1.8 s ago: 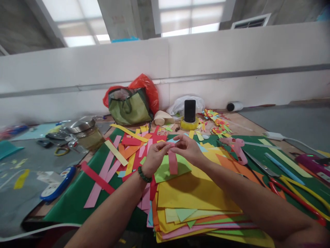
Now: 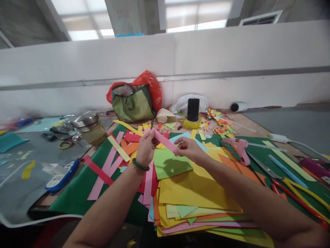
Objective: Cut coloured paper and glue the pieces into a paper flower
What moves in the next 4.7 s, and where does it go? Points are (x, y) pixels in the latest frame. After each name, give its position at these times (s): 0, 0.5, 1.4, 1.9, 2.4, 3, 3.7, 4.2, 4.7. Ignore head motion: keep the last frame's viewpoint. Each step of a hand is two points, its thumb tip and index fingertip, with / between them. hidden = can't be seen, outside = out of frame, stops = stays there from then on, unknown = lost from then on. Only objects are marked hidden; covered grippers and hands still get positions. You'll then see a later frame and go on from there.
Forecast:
black utility knife: hidden hidden (224, 160) (211, 162) (201, 174) (221, 177) hidden hidden hidden
pink paper strip: (167, 143) (168, 139) (169, 140) (172, 143) (169, 142) (179, 148) (173, 152) (177, 145) (178, 149)
left hand: (156, 128)/(158, 130) (176, 143)/(171, 144) (177, 145)/(173, 147) (180, 150)/(177, 151) (178, 147)/(175, 149) (187, 159)/(182, 161) (175, 142)/(173, 148) (177, 149)/(175, 151) (178, 148)/(177, 150)
right hand: (173, 153)/(175, 145) (173, 149)/(176, 142) (227, 169)/(230, 167) (218, 167)/(217, 161) (213, 174)/(210, 172) (187, 151)/(191, 151) (179, 156)/(173, 159) (176, 147)/(180, 151) (177, 150)/(181, 150)

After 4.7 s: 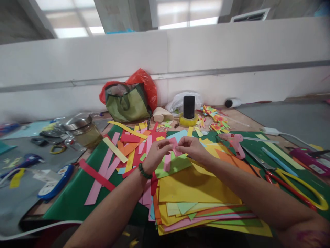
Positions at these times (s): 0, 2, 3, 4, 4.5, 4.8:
black utility knife: hidden hidden (206, 166) (199, 166) (194, 166) (194, 166)
pink paper strip: (175, 147) (172, 148) (156, 138) hidden hidden hidden
short pink paper strip: (168, 163) (168, 163) (168, 163) (168, 156) (172, 154) (173, 157)
left hand: (176, 146)/(175, 148) (173, 141)/(172, 144) (157, 131)/(155, 132) (173, 144)/(171, 154) (178, 158)/(180, 159) (178, 161)/(183, 163)

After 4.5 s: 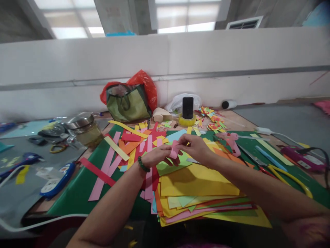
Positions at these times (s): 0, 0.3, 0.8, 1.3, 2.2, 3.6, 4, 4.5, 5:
black utility knife: (195, 161) (195, 161) (195, 161) (195, 161) (194, 150) (203, 161) (196, 161) hidden hidden
short pink paper strip: (174, 149) (175, 152) (174, 154) (174, 154) (169, 143) (157, 137) (162, 139) (160, 146) (158, 144)
long pink paper strip: (149, 179) (149, 179) (149, 179) (149, 179) (149, 179) (149, 179) (149, 179) (149, 179) (140, 168)
left hand: (178, 154)/(180, 156) (179, 157)/(183, 159) (179, 146)/(176, 148) (178, 146)/(174, 148) (170, 136)/(167, 139) (159, 129)/(154, 133) (163, 131)/(158, 135) (136, 127)/(134, 129) unknown
right hand: (176, 145)/(179, 147) (176, 147)/(179, 147) (174, 149)/(175, 138) (176, 149)/(175, 141) (196, 154)/(200, 153) (198, 154)/(197, 149) (163, 139)/(161, 132) (160, 142)/(161, 137) (161, 147)/(161, 148)

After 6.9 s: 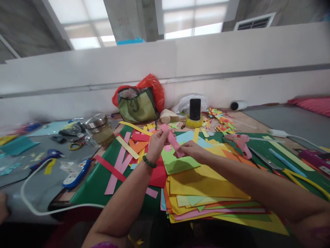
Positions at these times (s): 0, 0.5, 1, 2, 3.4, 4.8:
long pink paper strip: (173, 141) (173, 141) (173, 142) (179, 148) (179, 150) (186, 152)
left hand: (169, 127)/(171, 134) (173, 130)/(172, 137) (174, 130)/(174, 138) (175, 131)/(174, 139) (176, 133)/(176, 140) (186, 146)/(181, 148)
right hand: (175, 151)/(175, 155) (173, 150)/(175, 157) (174, 149)/(180, 145) (222, 161)/(225, 160) unknown

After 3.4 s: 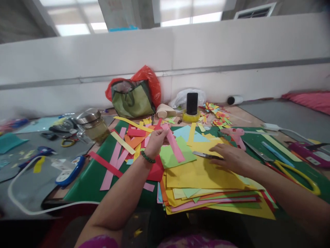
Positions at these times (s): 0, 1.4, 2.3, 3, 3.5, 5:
black utility knife: hidden hidden (199, 154) (207, 151) (212, 149) (212, 157)
long pink paper strip: (174, 144) (180, 146) (182, 140) (180, 142) (176, 137) (158, 135)
left hand: (172, 128)/(172, 135) (182, 140)/(177, 143) (182, 142)/(182, 146) (182, 136)/(180, 139) (176, 130)/(174, 135) (161, 130)/(159, 133)

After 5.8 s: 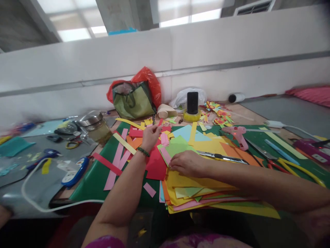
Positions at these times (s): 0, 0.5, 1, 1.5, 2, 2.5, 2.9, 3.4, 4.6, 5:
black utility knife: (220, 157) (220, 157) (220, 157) (220, 157) (220, 157) (220, 157) (220, 157) hidden (212, 144) (201, 145)
short pink paper strip: (166, 156) (181, 142) (183, 147) (181, 151) (181, 146) (182, 141) (179, 139) (177, 137) (177, 136) (180, 140)
left hand: (161, 126)/(162, 131) (176, 132)/(181, 146) (183, 151)/(187, 152) (178, 157)/(184, 157) (187, 144)/(182, 149) (187, 143)/(183, 148) (183, 138)/(179, 143) (182, 137)/(175, 141) (176, 131)/(173, 137) (179, 134)/(175, 140)
right hand: (171, 167)/(171, 169) (187, 146)/(180, 143) (182, 142)/(181, 142) (180, 145)/(182, 147) (180, 140)/(183, 143) (179, 140)/(183, 142) (178, 137)/(180, 136) (177, 144)/(180, 145) (213, 149)/(219, 147) (203, 148)/(207, 144)

